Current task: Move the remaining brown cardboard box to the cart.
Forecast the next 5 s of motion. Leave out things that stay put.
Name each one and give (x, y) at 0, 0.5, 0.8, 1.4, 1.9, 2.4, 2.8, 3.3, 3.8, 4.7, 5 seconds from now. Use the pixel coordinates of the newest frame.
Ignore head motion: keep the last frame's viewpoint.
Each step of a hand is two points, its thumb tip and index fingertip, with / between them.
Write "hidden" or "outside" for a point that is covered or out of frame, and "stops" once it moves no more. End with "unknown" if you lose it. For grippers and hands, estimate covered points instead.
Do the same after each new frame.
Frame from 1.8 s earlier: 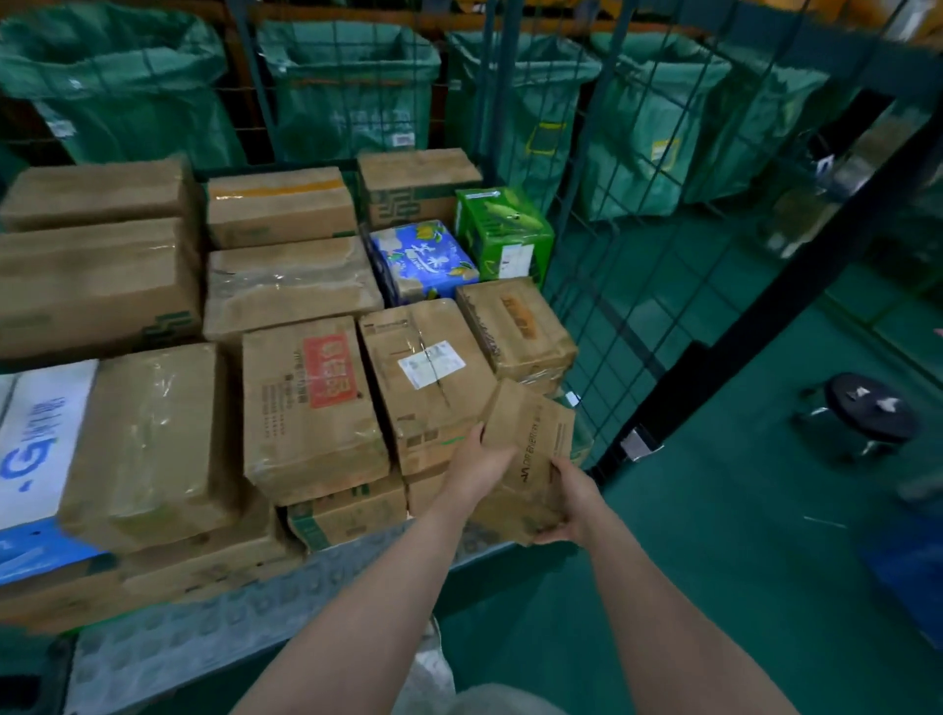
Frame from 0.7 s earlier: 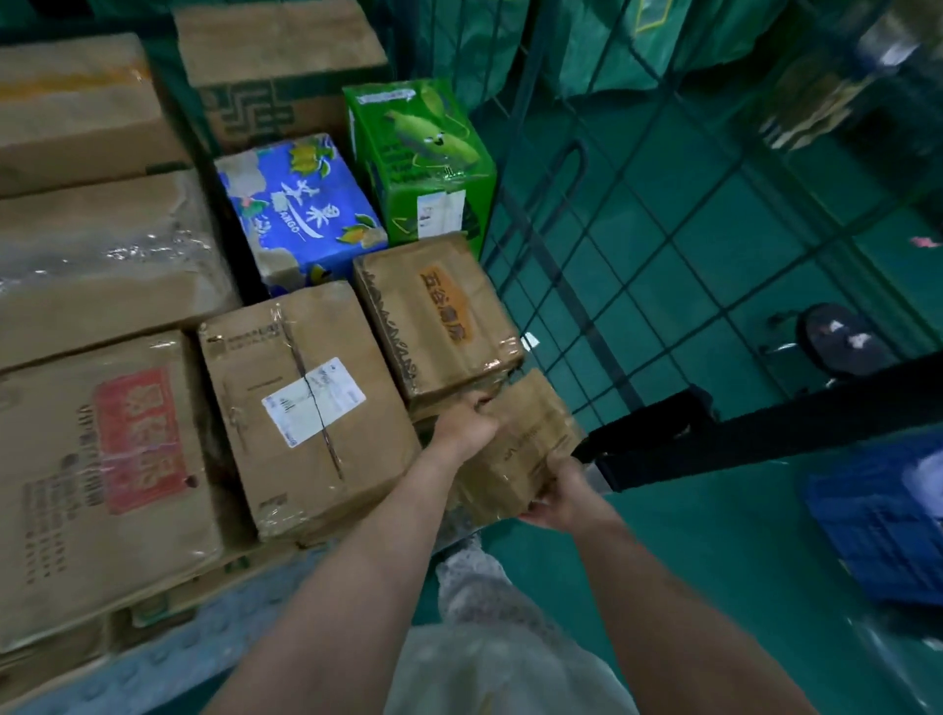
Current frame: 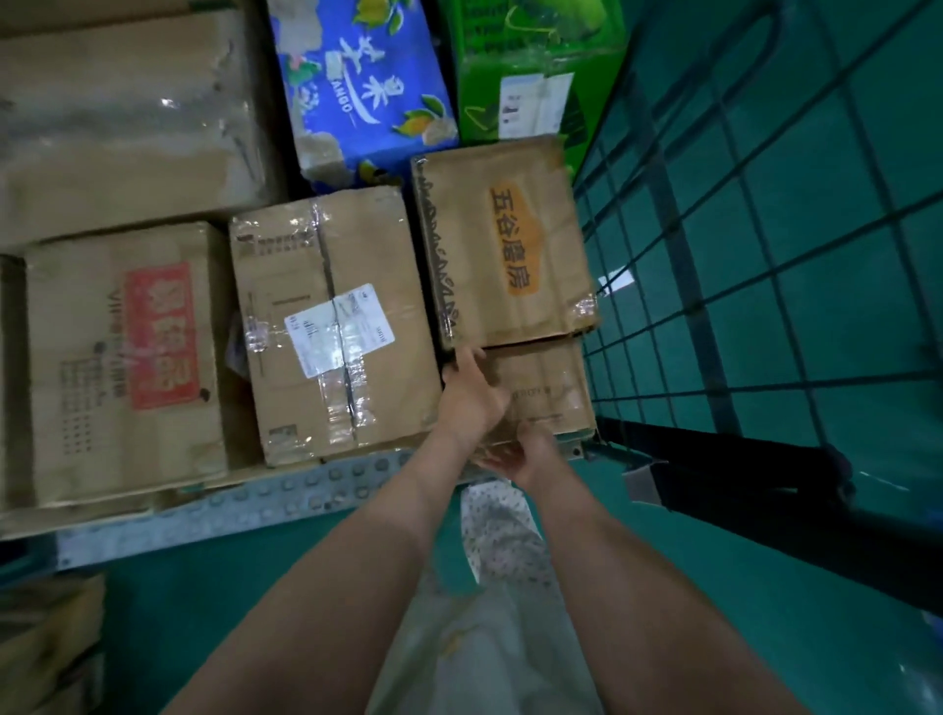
small brown cardboard box: (536, 391) (525, 392) (524, 376) stops
left hand: (501, 383)/(481, 359) (455, 348)/(449, 339) (317, 394)/(313, 379) outside outside outside outside outside outside outside outside
right hand: (514, 423)/(491, 426) (496, 378)/(485, 400) (381, 360)/(360, 384) (29, 713)/outside outside outside outside outside outside outside outside

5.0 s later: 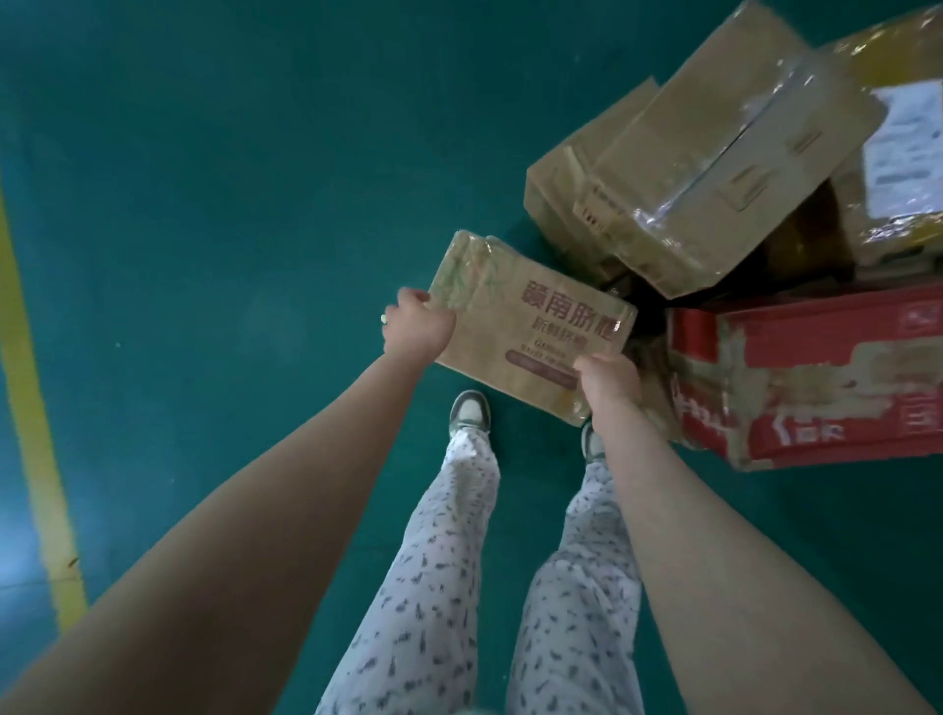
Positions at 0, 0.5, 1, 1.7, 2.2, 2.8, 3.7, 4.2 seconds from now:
brown navel orange box with purple lettering: (528, 327) (518, 340) (538, 323) outside outside outside hidden hidden
left hand: (443, 311)/(423, 294) (440, 334)/(412, 308) (422, 318)/(380, 265) outside unknown
right hand: (580, 363)/(586, 361) (577, 380)/(595, 395) (625, 419)/(646, 414) outside unknown

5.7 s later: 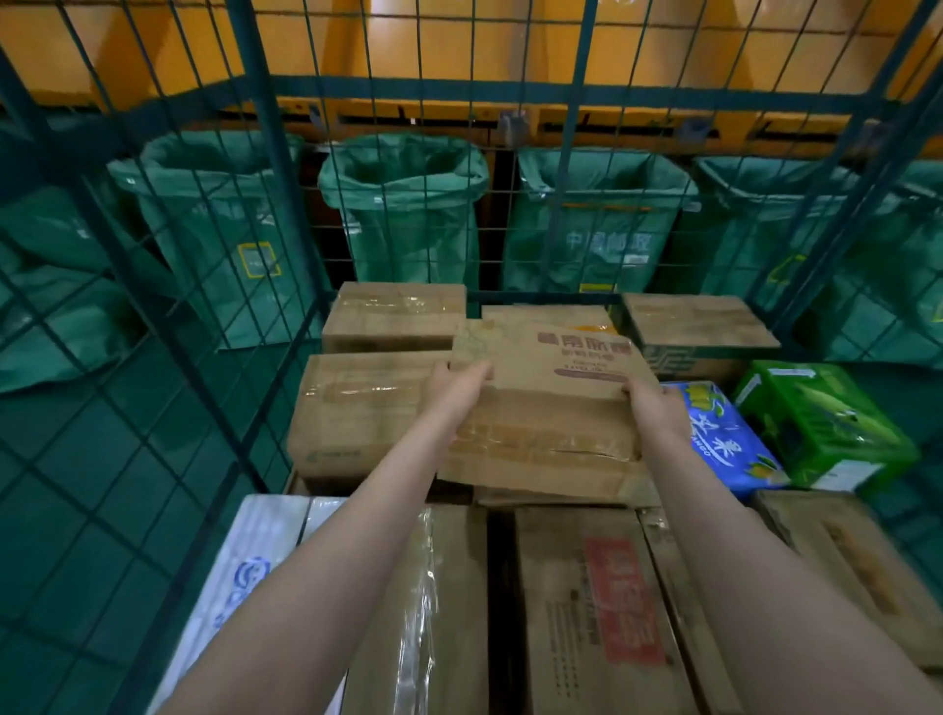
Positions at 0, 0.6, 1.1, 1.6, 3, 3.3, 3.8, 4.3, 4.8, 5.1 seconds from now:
brown navel orange box with purple lettering: (545, 401) (454, 296) (398, 252) (395, 267) (395, 282) stops
left hand: (488, 367)/(461, 363) (392, 271)/(387, 276) (347, 237)/(332, 236) (355, 249)/(318, 251) (304, 481)/(315, 473) (216, 684)/(219, 649) unknown
right hand: (631, 375)/(647, 388) (512, 273)/(533, 281) (447, 247)/(457, 246) (442, 262)/(463, 254) (434, 421)/(422, 424) (355, 547)/(347, 552) outside unknown

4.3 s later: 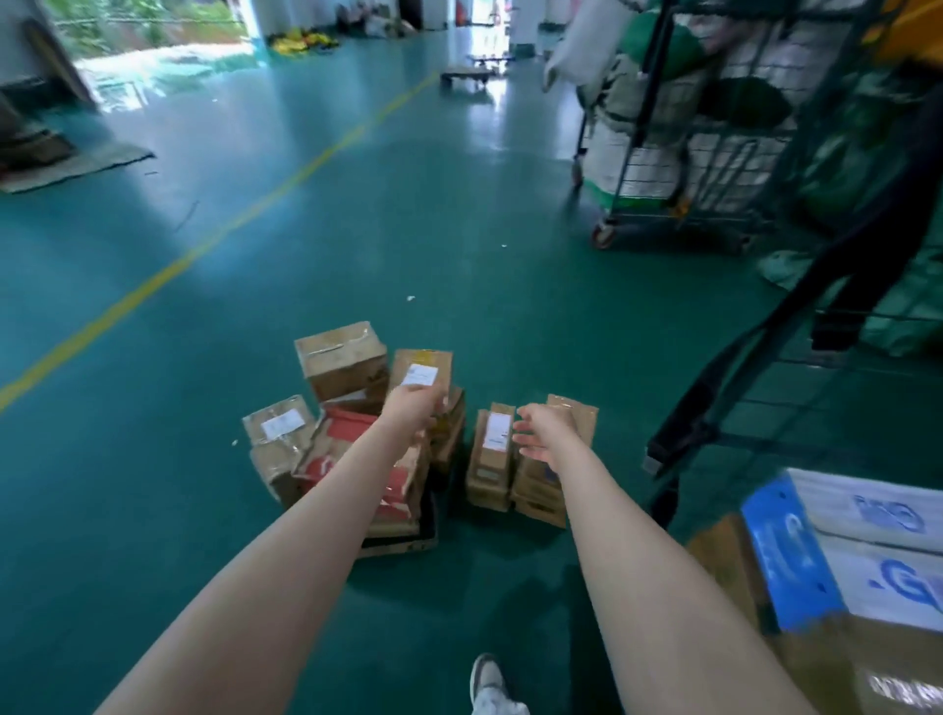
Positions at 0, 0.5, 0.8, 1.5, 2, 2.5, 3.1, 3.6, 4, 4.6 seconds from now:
red cardboard box: (358, 460) (358, 460) (358, 460) (368, 452) (397, 424) (501, 421) (773, 596) outside outside outside
left hand: (441, 393)/(446, 393) (367, 389)/(374, 393) (339, 400)/(343, 402) (325, 457)/(302, 461) (358, 420)/(337, 424) (459, 394)/(436, 393) (711, 514)/(662, 488) outside outside outside
right hand: (521, 420)/(515, 418) (459, 402)/(456, 405) (431, 410)/(429, 416) (399, 480)/(413, 485) (428, 449)/(451, 455) (534, 464)/(557, 476) outside outside unknown

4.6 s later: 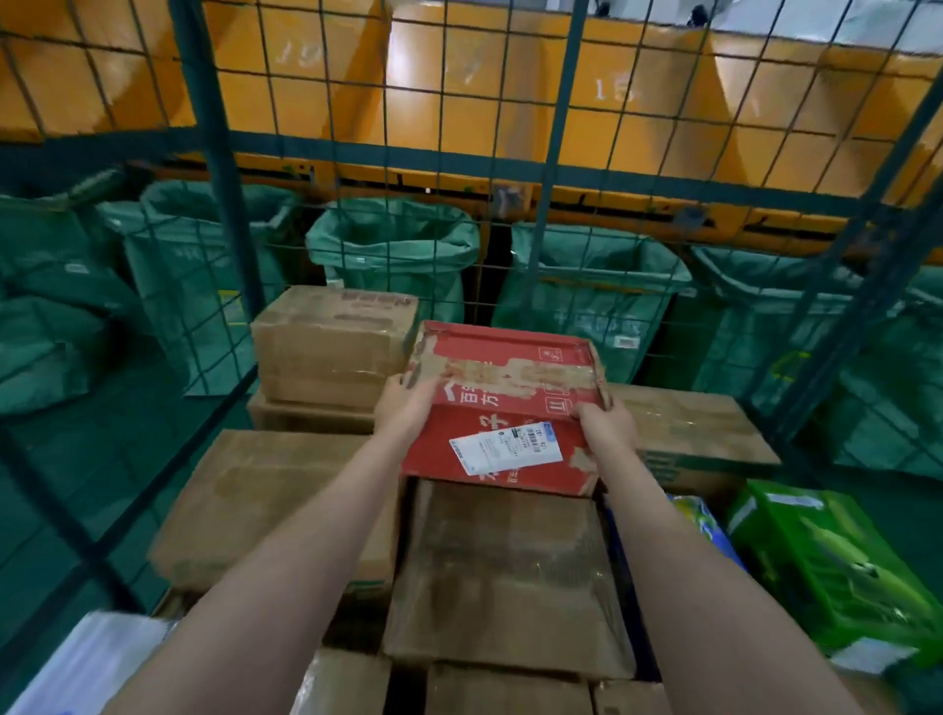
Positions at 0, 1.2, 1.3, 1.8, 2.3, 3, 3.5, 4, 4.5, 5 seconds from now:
red cardboard box: (504, 404) (512, 363) (512, 364) (523, 373) (523, 379) (507, 374) (494, 365) stops
left hand: (437, 369)/(415, 378) (465, 355)/(425, 344) (468, 356)/(426, 345) (473, 367)/(442, 360) (474, 379)/(441, 363) (463, 378)/(422, 359) (448, 370)/(401, 354) (460, 440)/(444, 442) (453, 423)/(430, 417) (453, 415)/(423, 397)
right hand: (576, 400)/(589, 396) (560, 352)/(580, 350) (563, 357)/(588, 357) (584, 376)/(601, 377) (587, 381)/(604, 382) (568, 373)/(582, 374) (550, 359)/(568, 365) (558, 450)/(597, 449) (551, 427)/(579, 420) (556, 421)/(584, 416)

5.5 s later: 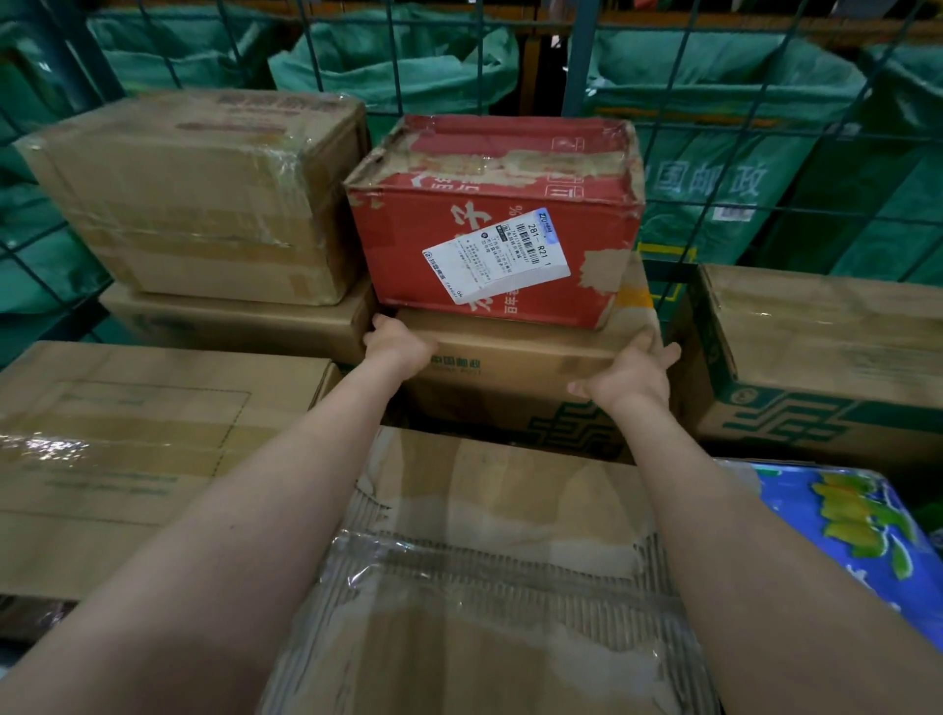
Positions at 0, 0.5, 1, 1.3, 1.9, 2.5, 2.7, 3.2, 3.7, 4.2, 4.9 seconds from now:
red cardboard box: (498, 218) (498, 218) (498, 218) (498, 218) (520, 233) (551, 248) (551, 248) (551, 248) (551, 248) hidden hidden
brown postal box with orange tape: (519, 372) (521, 377) (524, 375) (523, 386) (526, 396) (526, 396) (526, 396) (526, 396) (526, 396) hidden hidden
left hand: (428, 334)/(378, 320) (426, 334)/(391, 331) (429, 334)/(389, 331) (418, 362)/(383, 356) (441, 284)/(372, 243) (441, 317)/(360, 278) (420, 354)/(362, 323) unknown
right hand: (570, 387)/(650, 326) (626, 359)/(675, 357) (651, 339)/(683, 357) (651, 365)/(685, 376) (601, 285)/(652, 251) (599, 392)/(677, 358) (545, 443)/(588, 412) outside unknown

